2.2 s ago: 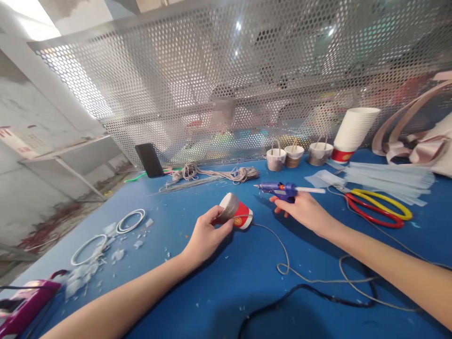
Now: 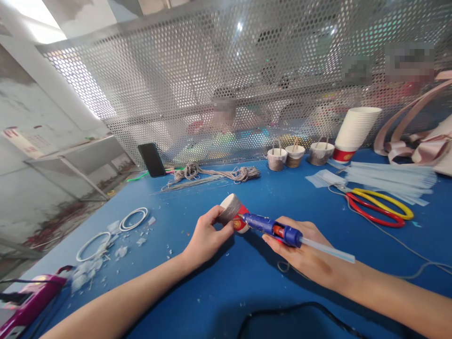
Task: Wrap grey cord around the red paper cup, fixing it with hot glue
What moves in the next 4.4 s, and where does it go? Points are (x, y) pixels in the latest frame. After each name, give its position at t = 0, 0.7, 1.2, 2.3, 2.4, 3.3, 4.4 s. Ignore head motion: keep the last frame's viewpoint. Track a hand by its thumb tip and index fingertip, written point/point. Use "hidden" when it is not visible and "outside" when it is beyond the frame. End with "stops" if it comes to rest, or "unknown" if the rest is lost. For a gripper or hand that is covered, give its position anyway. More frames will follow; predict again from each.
red paper cup partly wrapped in grey cord: (234, 212) (235, 213) (237, 214) (235, 212) (235, 212) (238, 219) (241, 227)
blue hot glue gun: (274, 229) (278, 224) (280, 217) (278, 194) stops
left hand: (234, 222)/(233, 223) (233, 222)/(232, 223) (231, 224)/(231, 223) (228, 223)/(228, 223) (229, 221)/(229, 221) (239, 232)/(236, 235) (239, 234)/(236, 240)
right hand: (268, 235)/(276, 244) (269, 229)/(276, 239) (270, 225)/(273, 240) (278, 201)/(281, 199) (289, 202)/(297, 199) (249, 234)/(253, 241) (253, 229)/(252, 234)

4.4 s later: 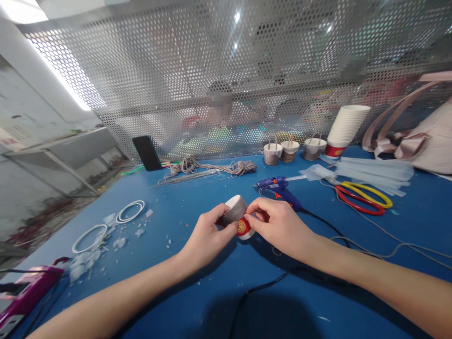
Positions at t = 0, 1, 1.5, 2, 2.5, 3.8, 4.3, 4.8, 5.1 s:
long grey cord: (277, 252) (278, 251) (278, 250) (277, 250) (277, 251) (277, 252) (277, 252) (276, 253) (337, 238)
left hand: (236, 223)/(234, 228) (234, 223)/(233, 228) (234, 222)/(234, 226) (235, 224)/(234, 227) (233, 222)/(228, 230) (231, 211)/(236, 216) (233, 217)/(243, 222) (238, 223)/(239, 223) (238, 223)/(237, 226)
right hand: (250, 217)/(248, 222) (251, 214)/(249, 218) (250, 213)/(250, 218) (249, 213)/(251, 218) (248, 217)/(248, 222) (248, 217)/(246, 212) (249, 214)/(248, 221) (250, 216)/(248, 223) (249, 218)/(249, 225)

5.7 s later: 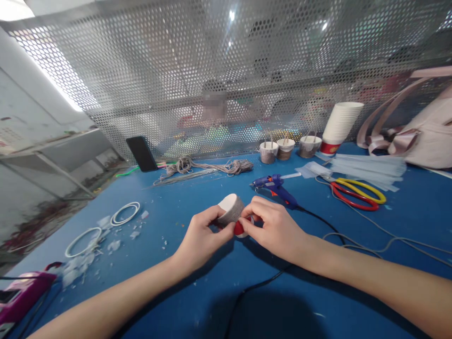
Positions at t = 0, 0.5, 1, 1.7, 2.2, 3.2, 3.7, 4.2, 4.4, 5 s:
red paper cup partly wrapped in grey cord: (232, 213) (230, 211) (227, 201) (230, 202) stops
blue hot glue gun: (270, 185) (270, 185) (270, 185) (275, 184) (270, 211) (266, 221) (270, 215) (272, 209) (270, 217) (271, 213)
long grey cord: (332, 235) (331, 235) (249, 279) stops
left hand: (232, 224)/(230, 231) (230, 221)/(226, 227) (223, 208)/(220, 213) (226, 213)/(226, 213) (225, 211)/(226, 213) (226, 214)/(226, 216) stops
right hand: (243, 219)/(244, 225) (242, 222)/(239, 226) (280, 236)/(288, 246) (268, 192)/(265, 195) (259, 218)/(272, 229) (258, 226)/(269, 235) (260, 223)/(272, 231) stops

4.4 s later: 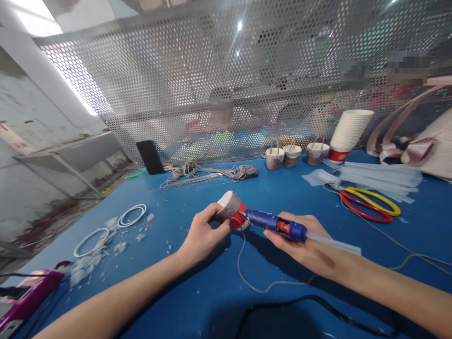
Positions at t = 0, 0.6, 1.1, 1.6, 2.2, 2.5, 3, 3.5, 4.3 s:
red paper cup partly wrapped in grey cord: (234, 210) (235, 210) (234, 209) (233, 206) (234, 210) (238, 214) (240, 220) (241, 223) (241, 224)
blue hot glue gun: (278, 225) (279, 222) (284, 188) (276, 193) stops
long grey cord: (256, 289) (256, 289) (256, 289) (256, 289) (256, 291) (278, 272) (279, 278) stops
left hand: (228, 221)/(229, 222) (229, 221)/(229, 221) (227, 218)/(228, 218) (228, 217)/(228, 219) (234, 224)/(234, 226) (235, 227)/(235, 229) (238, 229)/(237, 234) stops
right hand: (266, 230)/(280, 241) (268, 227)/(280, 238) (274, 191)/(275, 206) (289, 206)/(302, 208) (248, 221)/(250, 231) (254, 227)/(252, 226) (252, 224)/(250, 229) (253, 226)/(252, 230) (251, 226)/(253, 231)

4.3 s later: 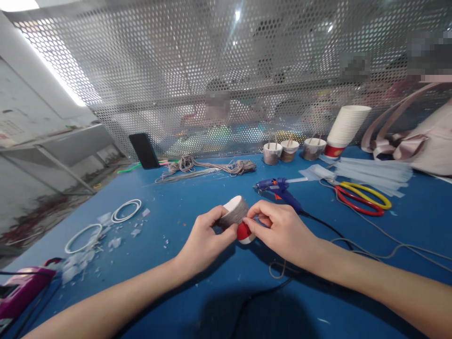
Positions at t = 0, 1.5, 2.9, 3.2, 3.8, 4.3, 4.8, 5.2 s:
red paper cup partly wrapped in grey cord: (239, 218) (238, 220) (238, 220) (238, 223) (237, 216) (240, 208) (237, 210) (235, 206)
left hand: (235, 225)/(234, 231) (236, 224)/(232, 232) (231, 221)/(231, 230) (232, 220)/(232, 231) (232, 222)/(232, 229) (234, 219)/(238, 218) (233, 219)/(236, 222) (235, 221)/(236, 221)
right hand: (249, 220)/(251, 225) (248, 218)/(248, 224) (251, 212)/(247, 215) (249, 218)/(242, 221) (250, 220)/(243, 218) (249, 216)/(244, 202) (247, 220)/(242, 218) (245, 223)/(246, 230)

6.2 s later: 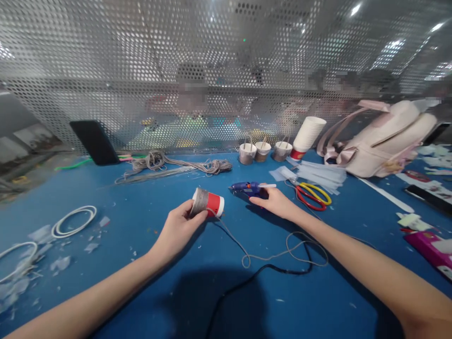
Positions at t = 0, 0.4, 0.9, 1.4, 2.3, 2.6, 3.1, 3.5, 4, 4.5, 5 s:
red paper cup partly wrapped in grey cord: (208, 202) (211, 202) (209, 206) (209, 208) (209, 207) (209, 208) (209, 209) stops
blue hot glue gun: (248, 189) (250, 188) (247, 217) (243, 226) (241, 231) (240, 232) (244, 225) (245, 225) (245, 227) (246, 219) (246, 225)
left hand: (209, 211)/(208, 211) (211, 210)/(212, 209) (209, 216)/(208, 220) (210, 219)/(210, 224) (210, 219)/(212, 221) (210, 220)/(212, 221) (207, 223)/(211, 222) (204, 224)/(211, 222) stops
right hand: (252, 198)/(252, 192) (249, 196)/(245, 197) (241, 225)/(249, 229) (239, 234)/(244, 233) (238, 236)/(242, 234) (239, 237)/(242, 235) (240, 233)/(245, 232) (242, 233)/(245, 232) (241, 233)/(246, 234) (242, 226)/(254, 233) (241, 229)/(252, 235)

